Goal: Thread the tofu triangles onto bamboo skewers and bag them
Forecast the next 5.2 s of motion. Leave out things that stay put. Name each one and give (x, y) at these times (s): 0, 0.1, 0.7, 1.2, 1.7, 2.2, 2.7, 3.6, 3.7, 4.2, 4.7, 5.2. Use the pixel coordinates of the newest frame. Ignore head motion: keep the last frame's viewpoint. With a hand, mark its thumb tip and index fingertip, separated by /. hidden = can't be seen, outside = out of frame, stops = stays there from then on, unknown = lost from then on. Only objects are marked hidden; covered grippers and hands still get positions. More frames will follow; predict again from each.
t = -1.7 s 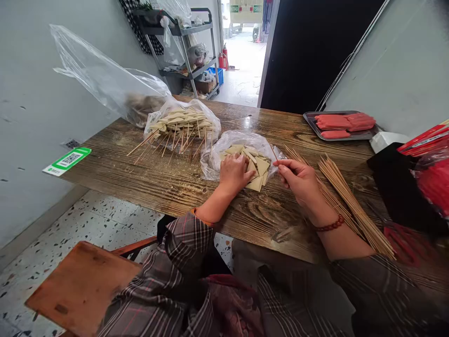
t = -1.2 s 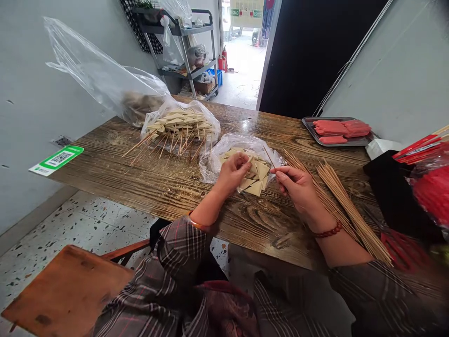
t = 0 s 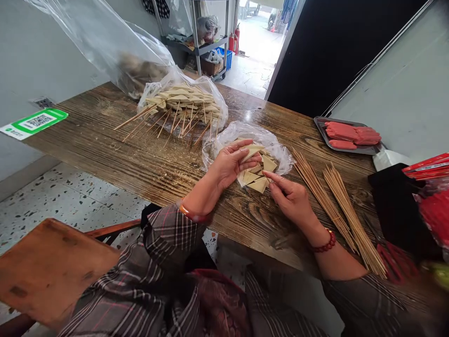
tofu triangle: (252, 152) (252, 154) (254, 156) (255, 158) (256, 156) (256, 158) (260, 161) (267, 162) (266, 162) (266, 163) (267, 164) (269, 165)
left hand: (250, 151)/(253, 141) (250, 151)/(255, 145) (252, 155)/(258, 150) (253, 155)/(259, 150) (253, 155)/(259, 151) (255, 155)/(260, 152) (261, 158)/(263, 153) (268, 156)/(261, 167) (268, 157)/(258, 168) (267, 159)/(258, 168) (269, 161)/(262, 170) (271, 163)/(264, 174)

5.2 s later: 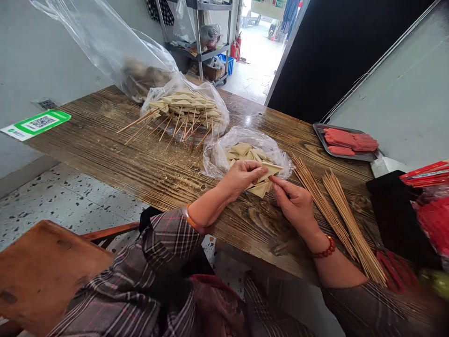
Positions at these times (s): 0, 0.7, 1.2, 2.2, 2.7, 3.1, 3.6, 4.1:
bamboo skewer: (270, 177) (267, 178) (272, 180) (282, 172) (273, 179) (267, 182) stops
tofu triangle: (270, 170) (268, 170) (272, 174) (282, 165) (271, 172) (265, 176) stops
tofu triangle: hidden hidden hidden (267, 187) (247, 150) (254, 154) stops
left hand: (272, 169)/(265, 179) (267, 160)/(258, 174) (275, 169)/(265, 182) (263, 195)/(268, 188) (246, 150)/(243, 151) (250, 154)/(252, 153) stops
right hand: (274, 187)/(266, 178) (273, 188)/(265, 181) (276, 186)/(270, 183) (285, 178)/(279, 174) (277, 186)/(271, 183) (272, 189)/(265, 186) stops

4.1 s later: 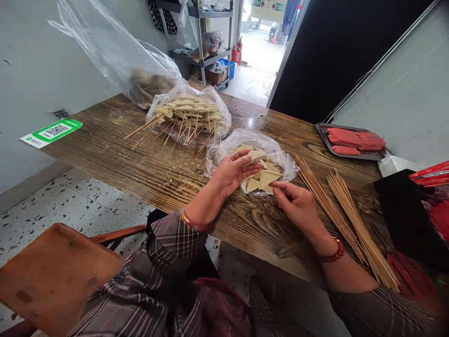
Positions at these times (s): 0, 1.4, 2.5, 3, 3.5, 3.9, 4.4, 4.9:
bamboo skewer: (269, 183) (271, 184) (273, 184) (270, 183) (271, 182) (284, 175) stops
tofu triangle: (268, 178) (269, 178) (270, 178) (268, 174) (270, 177) (283, 170) (288, 168) (285, 169)
tofu triangle: (255, 154) (261, 162) (264, 167) (262, 164) (265, 167) (278, 160) stops
left hand: (253, 158)/(252, 153) (262, 160)/(263, 158) (270, 166)/(274, 168) (267, 161)/(266, 163) (271, 164)/(272, 167) (256, 150)/(256, 151) (238, 158)/(241, 157) (241, 168)/(245, 169)
right hand: (275, 191)/(269, 187) (276, 190)/(268, 188) (277, 189)/(271, 189) (275, 189)/(269, 188) (276, 188)/(269, 187) (287, 180)/(282, 181) (292, 177)/(286, 177) (288, 179)/(282, 179)

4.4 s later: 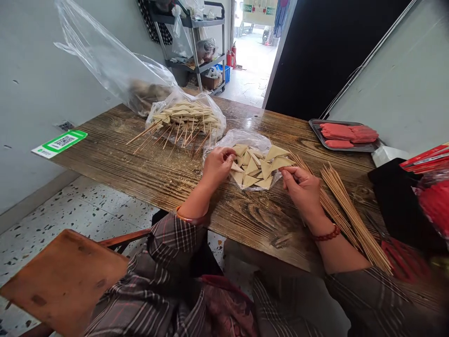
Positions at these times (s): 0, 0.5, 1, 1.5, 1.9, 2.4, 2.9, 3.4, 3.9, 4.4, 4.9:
bamboo skewer: (281, 168) (278, 170) (276, 171) (272, 176) stops
tofu triangle: (280, 163) (277, 164) (274, 167) (270, 172) (267, 174) stops
tofu triangle: (275, 154) (272, 154) (268, 156) (263, 162) (261, 165) stops
tofu triangle: (236, 167) (236, 165) (245, 145) (246, 143) (245, 146) (245, 146) (246, 146) (246, 147) (249, 150) stops
left hand: (233, 157)/(236, 156) (236, 166)/(240, 167) (248, 145)/(246, 140) (246, 147)/(245, 141) (245, 147)/(249, 142) (244, 147)/(248, 144) (246, 147)/(249, 143) (247, 146)/(250, 144) (249, 149)/(252, 145) (251, 150)/(254, 148) (250, 147)/(254, 153)
right hand: (283, 171)/(279, 172) (280, 174)/(276, 174) (278, 176)/(273, 177) (274, 180)/(269, 182) stops

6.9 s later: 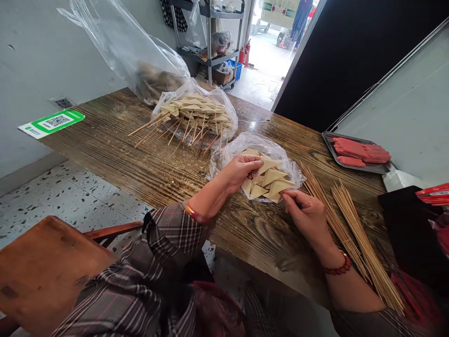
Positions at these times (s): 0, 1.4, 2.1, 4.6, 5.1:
left hand: (267, 164)/(265, 170) (266, 155)/(271, 160) (268, 157)/(274, 162) unknown
right hand: (285, 197)/(280, 197) (282, 196)/(275, 194) (281, 196)/(274, 194) (225, 112)/(227, 119) (226, 99)/(230, 106)

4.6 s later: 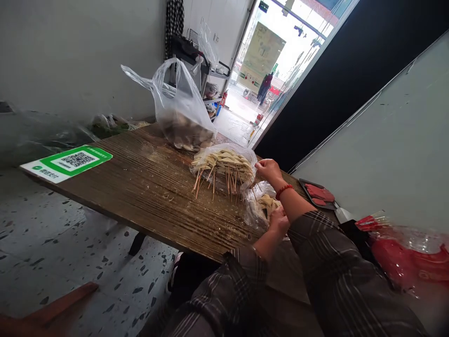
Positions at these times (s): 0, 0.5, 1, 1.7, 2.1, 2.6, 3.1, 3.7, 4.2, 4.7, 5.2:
bamboo skewer: hidden hidden hidden hidden (316, 220) (316, 211) (303, 199) (298, 208) (302, 211) stops
right hand: (256, 166)/(256, 170) (254, 155)/(253, 159) (277, 155)/(274, 156) (321, 230)/(319, 228) (315, 224)/(312, 224) (321, 212)/(317, 213) (304, 202)/(300, 201) (304, 213)/(299, 213) (311, 214)/(307, 220) (308, 214)/(304, 219) (308, 213)/(303, 218)

